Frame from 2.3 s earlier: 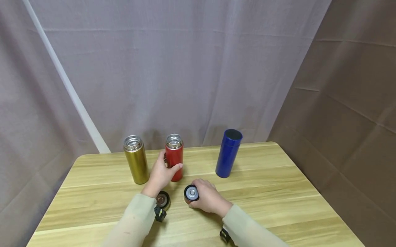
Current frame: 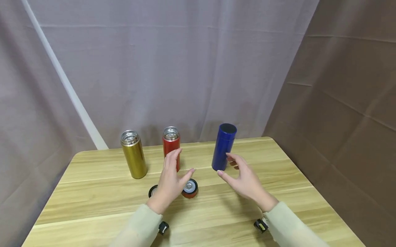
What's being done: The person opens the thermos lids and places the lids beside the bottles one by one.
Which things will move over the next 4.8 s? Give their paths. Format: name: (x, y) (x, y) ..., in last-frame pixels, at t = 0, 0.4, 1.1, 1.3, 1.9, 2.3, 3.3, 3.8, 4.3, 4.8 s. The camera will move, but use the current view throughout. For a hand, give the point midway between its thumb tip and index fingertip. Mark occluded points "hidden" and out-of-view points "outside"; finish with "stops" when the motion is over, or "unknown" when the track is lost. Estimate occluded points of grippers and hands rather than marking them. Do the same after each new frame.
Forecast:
blue thermos bottle: (222, 151) (222, 151) (221, 152) (221, 154) (211, 160) (193, 169) (176, 178) (185, 181) (184, 184) (182, 190)
blue thermos lid with black rim: (228, 132) (228, 132) (226, 133) (227, 137) (216, 144) (210, 150) (205, 165) (208, 167) (209, 169) (209, 173)
left hand: (195, 158) (213, 155) (228, 150) (229, 151) (222, 154) (209, 163) (196, 172) (200, 179) (200, 182) (203, 187)
right hand: (229, 162) (237, 141) (236, 133) (232, 137) (219, 145) (214, 151) (208, 163) (209, 168) (210, 170) (209, 174)

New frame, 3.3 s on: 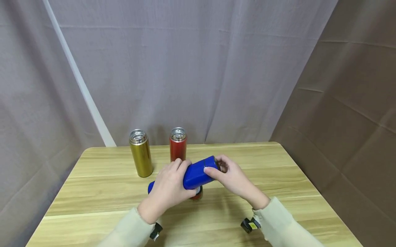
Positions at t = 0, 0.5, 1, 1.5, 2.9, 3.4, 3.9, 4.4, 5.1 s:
blue thermos bottle: (182, 179) (191, 183) (190, 185) (188, 192) (174, 186) (170, 185) (167, 178) (167, 180) (167, 174)
blue thermos lid with black rim: (211, 167) (215, 169) (215, 172) (215, 176) (204, 181) (200, 177) stops
left hand: (202, 174) (205, 181) (205, 184) (208, 190) (192, 185) (190, 182) (189, 176) (189, 178) (188, 174)
right hand: (214, 166) (215, 171) (216, 173) (215, 177) (206, 182) (207, 177) (207, 173) (205, 176) (207, 172)

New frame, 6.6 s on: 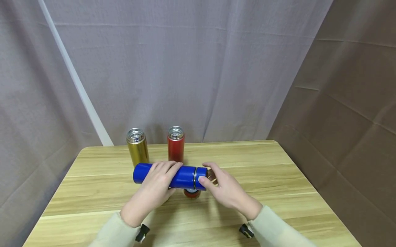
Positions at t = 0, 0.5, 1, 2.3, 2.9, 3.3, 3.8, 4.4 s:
blue thermos bottle: (166, 176) (166, 176) (167, 178) (163, 179) (175, 169) (187, 161) (198, 155) (202, 160)
blue thermos lid with black rim: (201, 178) (202, 179) (203, 184) (208, 179) (212, 179) (217, 184) (218, 188) (219, 189)
left hand: (188, 175) (188, 177) (190, 180) (181, 175) (187, 167) (198, 158) (208, 150) (211, 154)
right hand: (206, 171) (204, 176) (203, 181) (210, 177) (215, 178) (220, 182) (222, 184) (222, 186)

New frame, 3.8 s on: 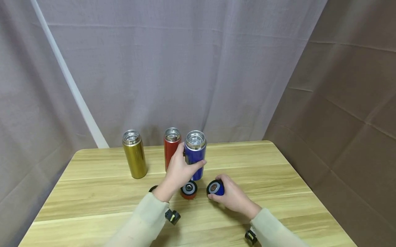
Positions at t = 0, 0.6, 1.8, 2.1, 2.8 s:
blue thermos bottle: (195, 156) (199, 161) (206, 150) stops
left hand: (205, 151) (208, 155) (212, 146) stops

